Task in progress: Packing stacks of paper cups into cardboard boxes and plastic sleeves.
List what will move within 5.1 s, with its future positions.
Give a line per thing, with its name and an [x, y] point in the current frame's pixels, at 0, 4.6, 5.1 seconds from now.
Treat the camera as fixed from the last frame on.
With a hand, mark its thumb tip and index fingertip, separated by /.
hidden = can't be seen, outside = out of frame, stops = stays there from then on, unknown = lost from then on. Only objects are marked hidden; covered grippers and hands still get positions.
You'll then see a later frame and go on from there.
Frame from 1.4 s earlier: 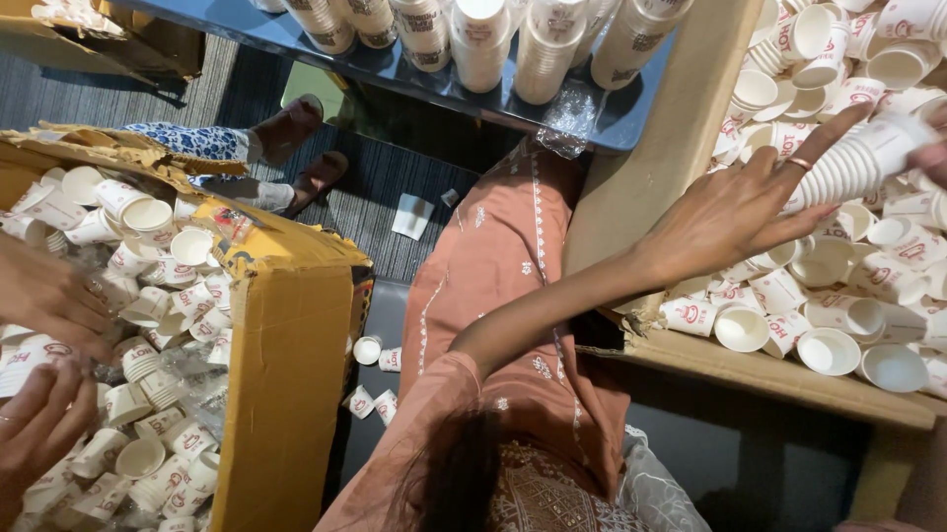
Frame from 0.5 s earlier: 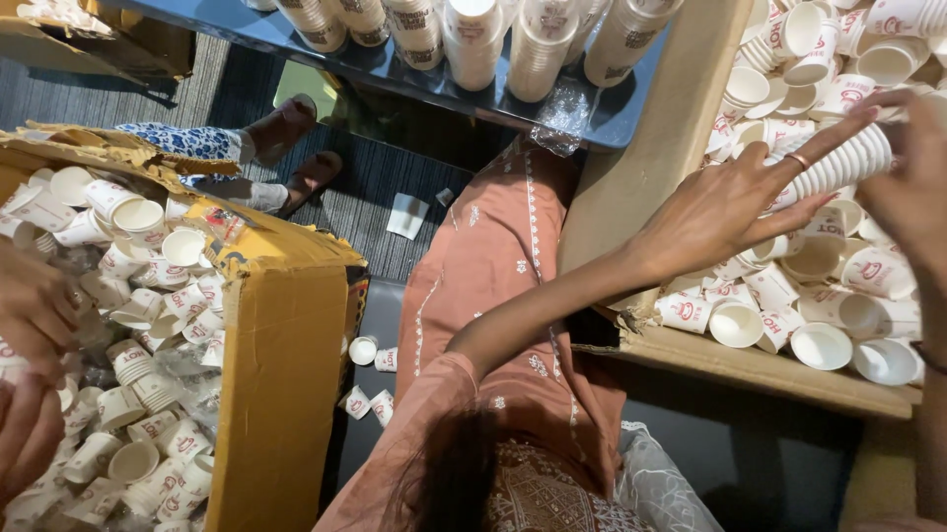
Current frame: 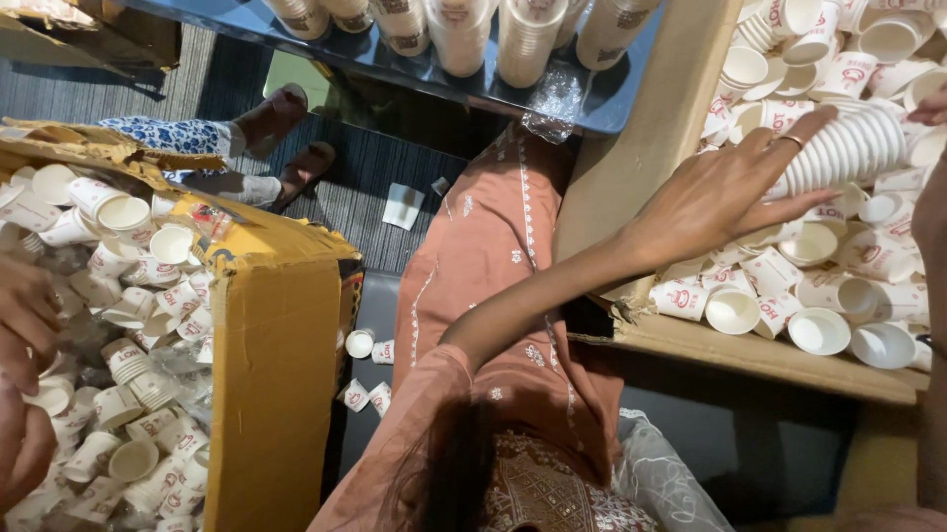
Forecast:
left hand: [826, 212]/[832, 103] [798, 202]/[782, 119] [797, 201]/[787, 120]

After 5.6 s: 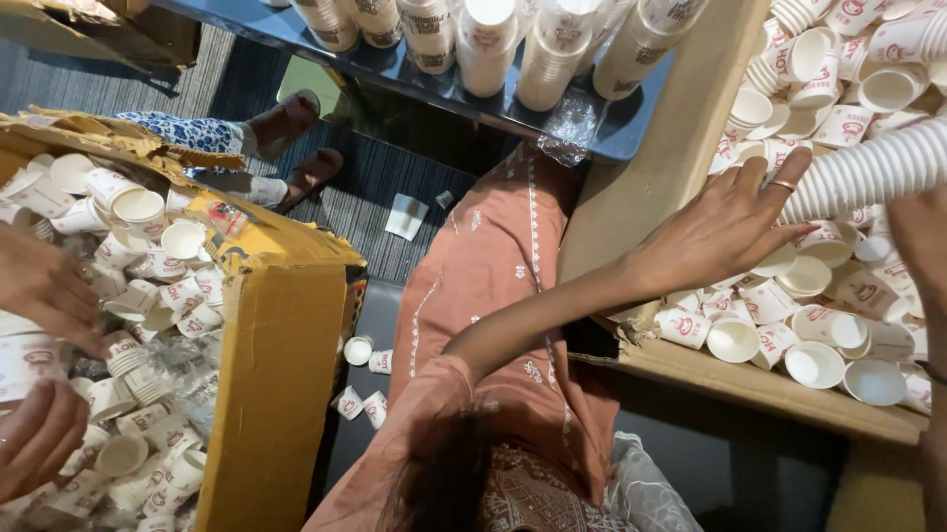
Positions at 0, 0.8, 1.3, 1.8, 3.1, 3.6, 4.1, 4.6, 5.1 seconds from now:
tall stack of white paper cups: [861, 171] [871, 176] [876, 192] [875, 180] [868, 298] outside [859, 518] [593, 446] [536, 402]
left hand: [809, 234]/[804, 147] [817, 236]/[808, 148] [811, 246]/[816, 156] [810, 247]/[800, 154] [758, 286]/[813, 190] unknown
right hand: [849, 230]/[849, 199] [793, 236]/[797, 191] unknown

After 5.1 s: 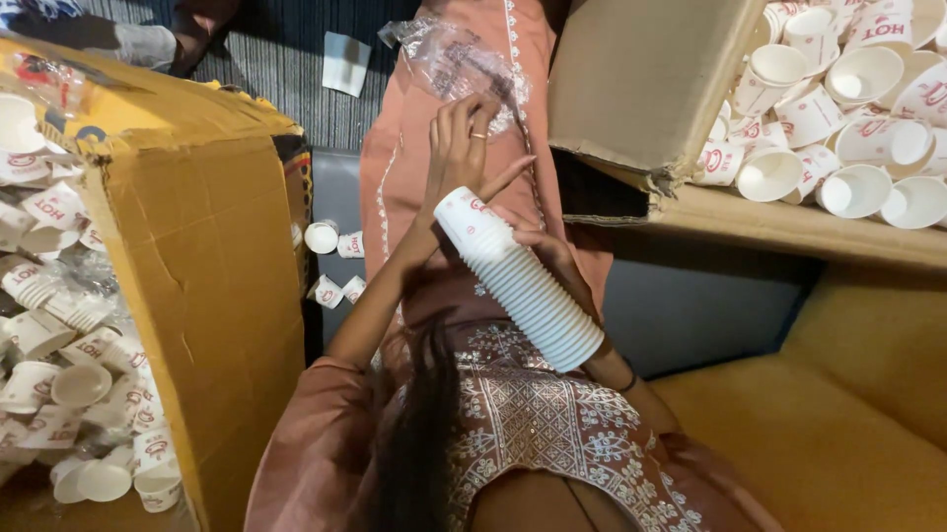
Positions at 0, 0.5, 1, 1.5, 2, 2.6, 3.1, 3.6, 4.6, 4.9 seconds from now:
tall stack of white paper cups: [518, 279] [512, 223] [506, 194] [519, 209] [501, 220] [500, 197] [492, 206] [506, 193] [469, 140] [425, 121]
clear plastic sleeve: [456, 62] [448, 63] [437, 82] [419, 101] [413, 98] [431, 94] [431, 95] [445, 47] [464, 126] [419, 117]
left hand: [524, 151]/[493, 101] [460, 97]/[462, 95] [441, 109]/[444, 113] [387, 116]/[399, 119] [376, 127]/[385, 128] [397, 123]/[397, 113] [413, 123]/[412, 108] [418, 142]/[422, 102] [468, 231]/[495, 195] [443, 154]/[442, 142]
right hand: [523, 244]/[492, 224] [510, 229]/[521, 190] [495, 200]/[512, 157] [555, 212]/[518, 170] [525, 215]/[478, 194] [544, 208]/[507, 176] [495, 232]/[484, 197] [499, 217]/[501, 157] [482, 194]/[536, 152] [485, 149]/[490, 124]

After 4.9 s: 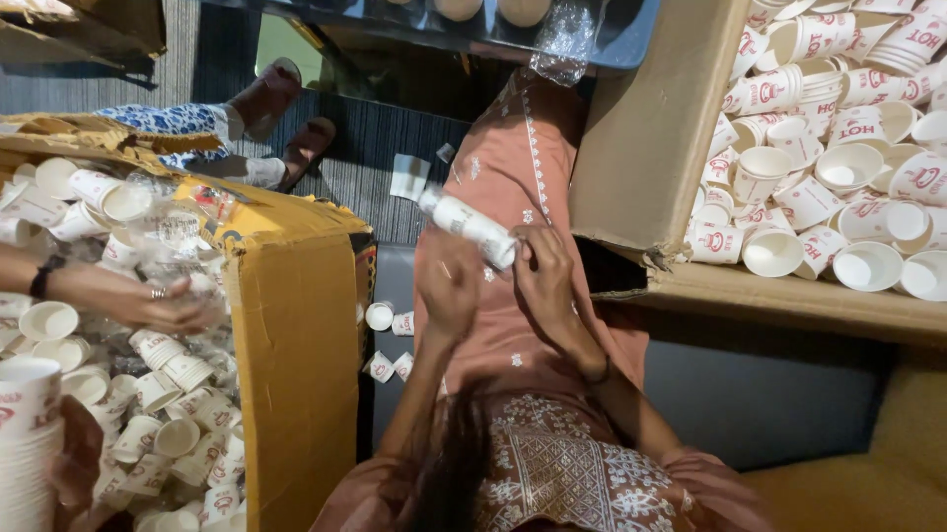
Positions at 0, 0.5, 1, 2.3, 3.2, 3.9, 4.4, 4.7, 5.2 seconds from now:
tall stack of white paper cups: [473, 231] [456, 228] [469, 236] [485, 212] [498, 223] outside outside stops
clear plastic sleeve: [469, 228] [453, 225] [467, 233] [485, 212] [498, 220] outside outside stops
left hand: [488, 256]/[487, 247] [497, 275]/[478, 235] [498, 284]/[498, 262] [472, 257]/[494, 221] [491, 272]/[483, 235] outside outside [368, 33]/[340, 22] [736, 132]/[760, 101]
right hand: [524, 250]/[527, 231] [496, 261]/[506, 244] [493, 260]/[507, 219] [542, 278]/[534, 249] [521, 279]/[528, 263] [513, 293]/[513, 282] [844, 195]/[841, 181] [789, 20]/outside [808, 57]/[828, 39]

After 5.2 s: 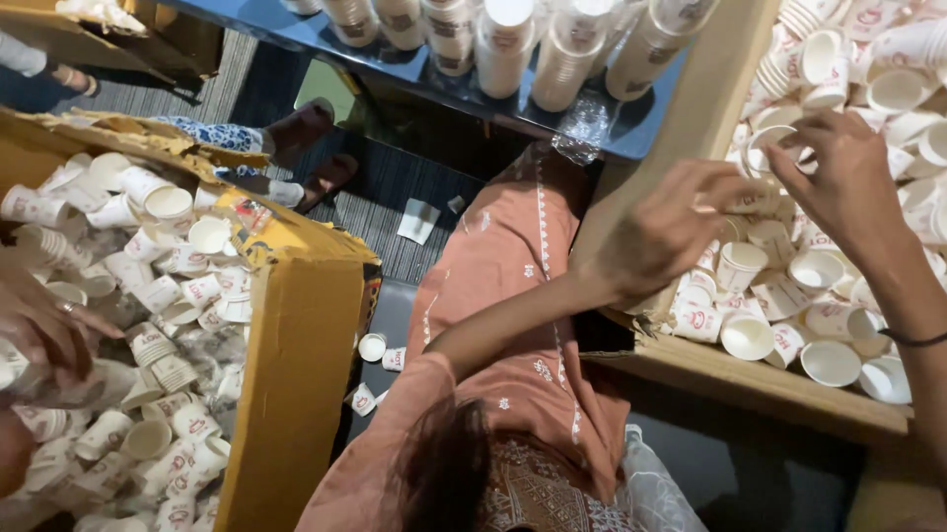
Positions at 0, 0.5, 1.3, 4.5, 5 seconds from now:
short stack of white paper cups: hidden [801, 160] [833, 194] [811, 205] [830, 189]
left hand: [711, 207]/[731, 184] [823, 191]/[812, 112] [825, 222]/[821, 139] [837, 237]/[826, 145] [839, 224]/[831, 115]
right hand: [770, 162]/[786, 150] [801, 168]/[803, 143] [819, 227]/[827, 186] [858, 188]/[851, 191] [886, 180]/[871, 182]

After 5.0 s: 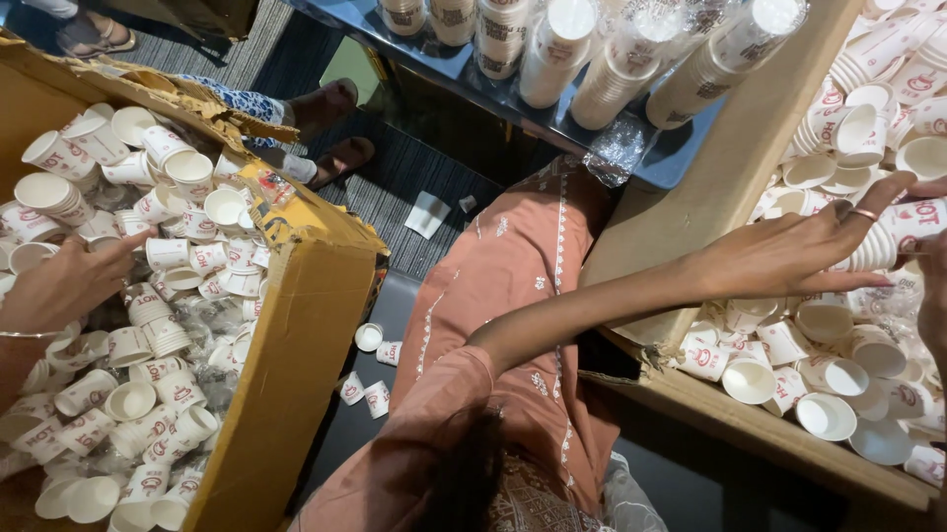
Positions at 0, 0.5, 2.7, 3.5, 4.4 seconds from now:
short stack of white paper cups: [873, 244] [884, 254] [848, 252] [845, 249] [831, 249]
left hand: [886, 282]/[899, 170] [871, 291]/[914, 200] [850, 287]/[887, 211] [848, 282]/[879, 207] [839, 280]/[862, 209]
right hand: [927, 244]/[910, 243] outside/[925, 217] unknown

